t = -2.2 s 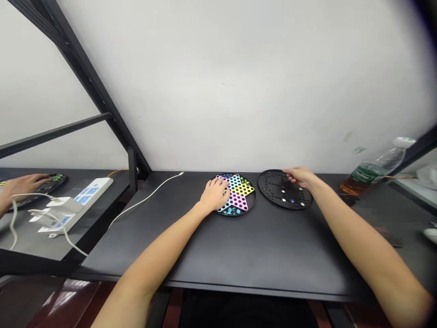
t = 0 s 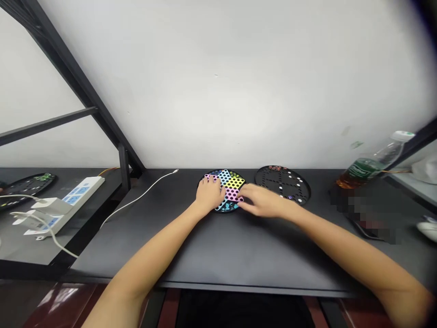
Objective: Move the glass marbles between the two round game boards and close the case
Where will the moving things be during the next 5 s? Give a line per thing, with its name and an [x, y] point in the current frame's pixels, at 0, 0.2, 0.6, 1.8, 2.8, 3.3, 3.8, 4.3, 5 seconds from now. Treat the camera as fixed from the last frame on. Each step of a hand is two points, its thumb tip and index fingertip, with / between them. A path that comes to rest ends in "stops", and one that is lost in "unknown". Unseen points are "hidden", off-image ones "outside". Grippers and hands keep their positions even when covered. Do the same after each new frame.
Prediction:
handful of light blue marbles: [230, 206] [230, 206] [230, 206] [258, 179] hidden hidden [259, 181] hidden hidden
right hand: [240, 204]/[237, 201] [238, 208]/[233, 203] [247, 191]/[244, 191] [253, 169]/[254, 178] [243, 194]/[249, 201] [240, 195]/[247, 204] [252, 175]/[257, 184] [248, 183]/[249, 191] [248, 185]/[249, 192]

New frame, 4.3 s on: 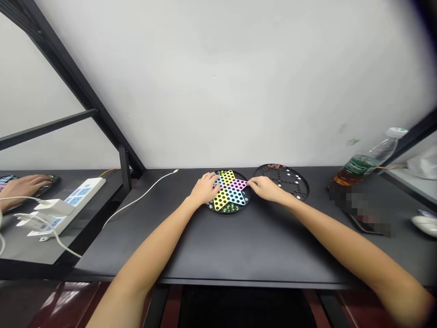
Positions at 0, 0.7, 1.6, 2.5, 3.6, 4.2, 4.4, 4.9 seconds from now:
right hand: [247, 181]/[248, 189] [247, 183]/[248, 189] [277, 167]/[281, 170] [282, 166]/[283, 163] [241, 192]/[241, 190] [238, 189]/[242, 190] [238, 187]/[242, 190] [237, 188]/[242, 195]

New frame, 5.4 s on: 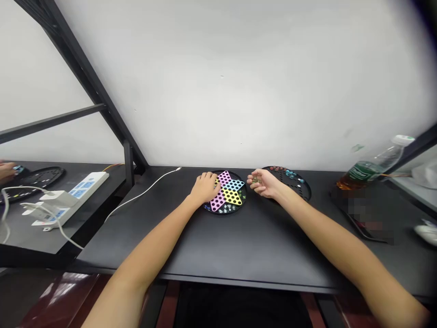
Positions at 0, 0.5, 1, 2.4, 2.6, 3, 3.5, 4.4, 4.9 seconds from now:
handful of green marbles: [256, 180] hidden hidden hidden [259, 177] hidden hidden hidden [282, 172]
right hand: [249, 175]/[253, 177] [240, 187]/[245, 193] [237, 191]/[242, 194] [237, 188]/[246, 200] [253, 170]/[260, 181] [275, 165]/[278, 173] [269, 172]/[274, 172] [274, 167]/[277, 169] [243, 200]/[241, 200]

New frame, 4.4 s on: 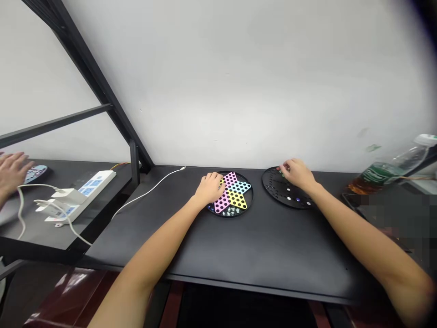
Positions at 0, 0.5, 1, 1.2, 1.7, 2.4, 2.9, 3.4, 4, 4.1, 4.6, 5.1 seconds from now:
handful of white marbles: [233, 210] [233, 210] [233, 210] [233, 210] hidden hidden hidden [255, 188] hidden hidden hidden hidden
right hand: [281, 167]/[284, 169] [248, 202]/[247, 201] [244, 202]/[241, 198] [244, 199]/[243, 196] [241, 195]/[243, 195] [237, 193]/[243, 198] [241, 185]/[248, 195] [248, 179]/[254, 184] [242, 190]/[246, 193] [241, 193]/[245, 195] [242, 196]/[246, 202] [239, 201]/[248, 211]

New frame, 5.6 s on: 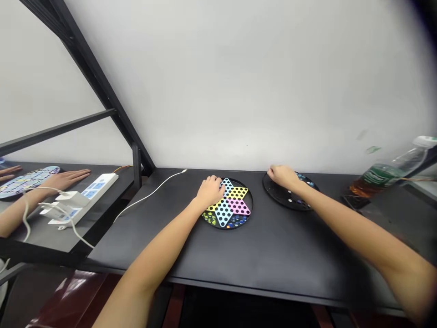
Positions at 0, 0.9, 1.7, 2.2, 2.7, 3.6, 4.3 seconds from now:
right hand: [269, 170]/[272, 174] [259, 173]/[262, 175] [267, 172]/[267, 175] [280, 170]/[283, 178] [286, 179]/[290, 179] [279, 175]/[278, 174] [283, 164]/[285, 168]

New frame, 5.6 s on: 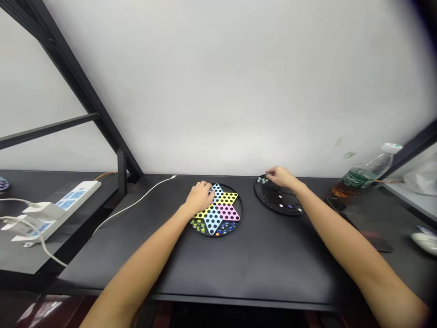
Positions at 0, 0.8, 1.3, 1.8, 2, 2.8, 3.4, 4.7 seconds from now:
handful of dark blue marbles: [227, 227] [227, 227] [227, 227] [237, 212] [237, 212] hidden hidden hidden
left hand: [213, 191]/[212, 189] [211, 190]/[208, 189] [201, 186]/[198, 188] [212, 191]/[212, 187] stops
right hand: [268, 175]/[265, 173] [268, 179]/[272, 182] [238, 217]/[238, 214] [236, 204]/[237, 203] [237, 203]/[238, 202] [235, 202]/[236, 204] [233, 201]/[236, 205] [232, 210]/[237, 212]

